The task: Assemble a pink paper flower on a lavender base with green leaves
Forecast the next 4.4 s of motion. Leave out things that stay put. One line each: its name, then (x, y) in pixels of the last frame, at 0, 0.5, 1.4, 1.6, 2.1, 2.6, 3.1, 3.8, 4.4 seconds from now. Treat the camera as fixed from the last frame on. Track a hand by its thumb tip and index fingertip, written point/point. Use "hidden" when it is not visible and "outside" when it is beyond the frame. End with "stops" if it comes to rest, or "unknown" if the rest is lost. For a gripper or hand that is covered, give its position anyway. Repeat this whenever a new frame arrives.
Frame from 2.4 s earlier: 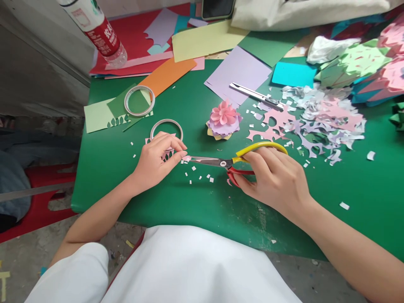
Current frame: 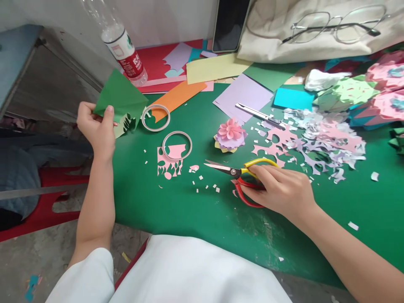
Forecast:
scissors with red and yellow handles: (241, 173) (242, 173) (261, 180) (284, 172) (311, 169) (242, 200) (249, 201) (250, 199) (250, 197)
dark green paper sheet: (121, 99) (144, 117) (194, 149) (211, 162) (225, 176) (184, 150) (206, 168) stops
light green paper strip with leaf cutouts: (124, 125) (152, 123) (142, 128) stops
left hand: (112, 106)/(101, 114) (137, 115)/(130, 116) (178, 150)/(167, 150) (190, 167)/(179, 163) (223, 184)/(218, 180) (190, 168)/(202, 191) (207, 185)/(213, 205) (212, 185)/(206, 214) (210, 184)/(198, 214)
right hand: (239, 177)/(247, 174) (238, 177)/(247, 175) (238, 194)/(248, 187) (229, 180)/(243, 174) (260, 181)/(260, 170) (244, 240)/(233, 205) (251, 242)/(231, 204) (249, 232)/(230, 199) (249, 229)/(238, 204)

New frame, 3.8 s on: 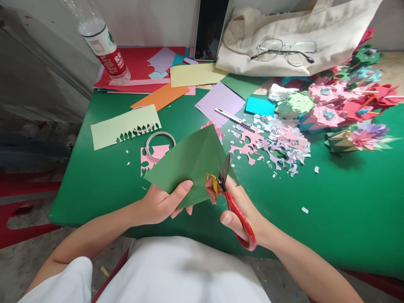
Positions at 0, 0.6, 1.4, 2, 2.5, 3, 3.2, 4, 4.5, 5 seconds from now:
scissors with red and yellow handles: (225, 191) (226, 189) (227, 188) (225, 188) (221, 189) (218, 189) (215, 190) (208, 193) stops
dark green paper sheet: (189, 165) (188, 164) (187, 154) (188, 143) (184, 138) (185, 135) (193, 136) (175, 144) (179, 146) (186, 144)
left hand: (193, 180)/(189, 209) (191, 180)/(181, 210) (180, 168)/(176, 177) (166, 158)/(160, 168) (158, 147)/(145, 162) (140, 144)/(154, 148) (182, 188)/(184, 163) (182, 171)/(178, 180) (178, 165)/(175, 174) (187, 169)/(175, 184)
right hand: (223, 218)/(209, 193) (224, 216)/(217, 197) (224, 215)/(225, 199) (220, 213)/(229, 200) (215, 214)/(229, 203) (214, 211)/(219, 204) (214, 208)/(212, 204) (201, 215)/(211, 205) (200, 215)/(217, 206) (199, 216)/(214, 207)

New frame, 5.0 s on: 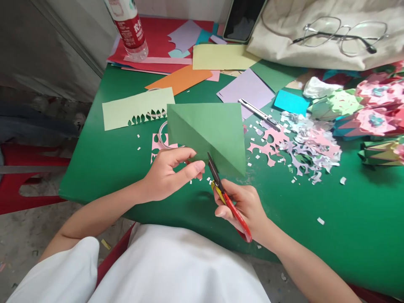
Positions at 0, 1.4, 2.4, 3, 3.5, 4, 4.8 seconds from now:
scissors with red and yellow handles: (222, 191) (222, 192) (223, 193) (224, 191) (222, 192) (223, 194) (242, 195)
dark green paper sheet: (210, 135) (236, 131) (238, 148) (233, 155) (219, 153) (214, 154) (202, 149)
left hand: (208, 162)/(190, 176) (204, 157)/(189, 172) (207, 166)/(198, 181) (204, 168)/(196, 181) (203, 171)/(189, 184) (201, 169)/(180, 184) (198, 160)/(196, 161)
right hand: (216, 214)/(226, 205) (214, 214)/(228, 208) (228, 225)/(228, 209) (220, 217)/(232, 206) (217, 217)/(232, 209) (216, 216)/(233, 209) (231, 220)/(254, 205)

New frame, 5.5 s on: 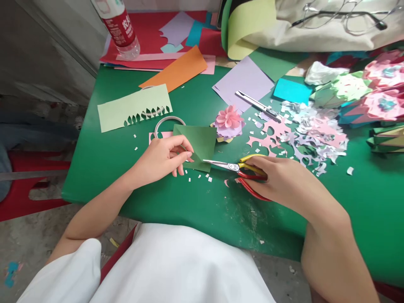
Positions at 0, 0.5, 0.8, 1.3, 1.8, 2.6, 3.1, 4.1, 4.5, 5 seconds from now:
scissors with red and yellow handles: (241, 168) (243, 161) (244, 159) (245, 158) (244, 158) (240, 160) (238, 160) (251, 171) (237, 182) (246, 175)
thin white tape roll: (170, 130) (170, 130) (170, 130) (170, 130) (170, 130) (177, 134) (186, 130) (208, 163) (207, 162) (195, 140)
small green paper leaf: (191, 155) (190, 150) (189, 148) (189, 143) hidden hidden hidden hidden hidden hidden
left hand: (190, 155)/(189, 157) (179, 134)/(179, 137) (183, 138)/(182, 143) (184, 141)/(185, 146) (197, 158)/(196, 163) (183, 139)/(178, 142) (188, 146)/(184, 128) (203, 166)/(203, 154) (210, 186)/(213, 165) (197, 164)/(196, 150)
right hand: (243, 175)/(245, 167) (247, 167)/(249, 159) (248, 166)/(250, 158) (249, 166)/(250, 158) (249, 166)/(248, 157) (244, 166)/(244, 159) (239, 166)/(239, 158) (213, 183)/(233, 178) (210, 183)/(228, 181) (226, 177)/(253, 176)

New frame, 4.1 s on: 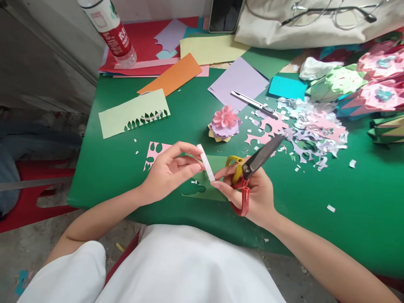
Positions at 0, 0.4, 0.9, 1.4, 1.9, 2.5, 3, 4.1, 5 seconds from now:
scissors with red and yellow handles: (249, 168) (236, 180) (244, 173) (240, 166) (237, 165) (238, 165) (236, 167) (230, 166) (230, 164)
thin white tape roll: (206, 163) (204, 162) (191, 141) (197, 146) (201, 147) (201, 149) (197, 150) (187, 150) (184, 142)
pink paper flower on lavender base: (225, 123) (225, 123) (225, 123) (225, 123) (225, 123) (225, 123) (225, 123) (225, 123) (219, 173)
left hand: (201, 166)/(200, 154) (210, 185)/(211, 165) (196, 165)/(193, 151) (194, 167)/(197, 170) (194, 166)/(203, 173) (193, 165)/(198, 176) (196, 166)/(195, 175) (189, 156)/(193, 162) (197, 173)/(200, 176)
right hand: (212, 182)/(231, 177) (209, 183)/(227, 180) (224, 176)/(251, 173) (225, 167)/(246, 159) (233, 159)/(248, 159) (249, 156)/(252, 164) (236, 157)/(254, 173) (235, 167)/(236, 158) (213, 188)/(224, 152)

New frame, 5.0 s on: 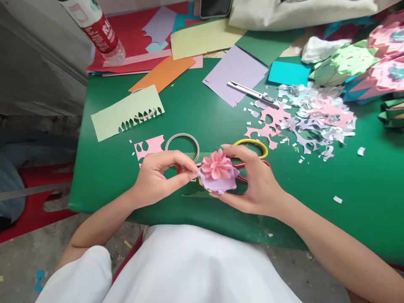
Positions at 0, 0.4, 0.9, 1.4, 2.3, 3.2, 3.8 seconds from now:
pink paper flower on lavender base: (218, 172) (212, 188) (208, 191) stops
small green paper leaf: hidden hidden hidden hidden (204, 151) (195, 156) (197, 154)
left hand: (194, 172)/(197, 176) (203, 191)/(202, 196) (184, 164)/(190, 160) (181, 152)/(189, 149) (194, 153)/(187, 155) (192, 156)/(188, 155) (191, 157)/(191, 152)
right hand: (213, 187)/(221, 149) (209, 198)/(207, 172) (228, 177)/(216, 171) (201, 158)/(197, 154) (200, 144)/(199, 142) (196, 156)/(199, 157) (197, 157)/(199, 152)

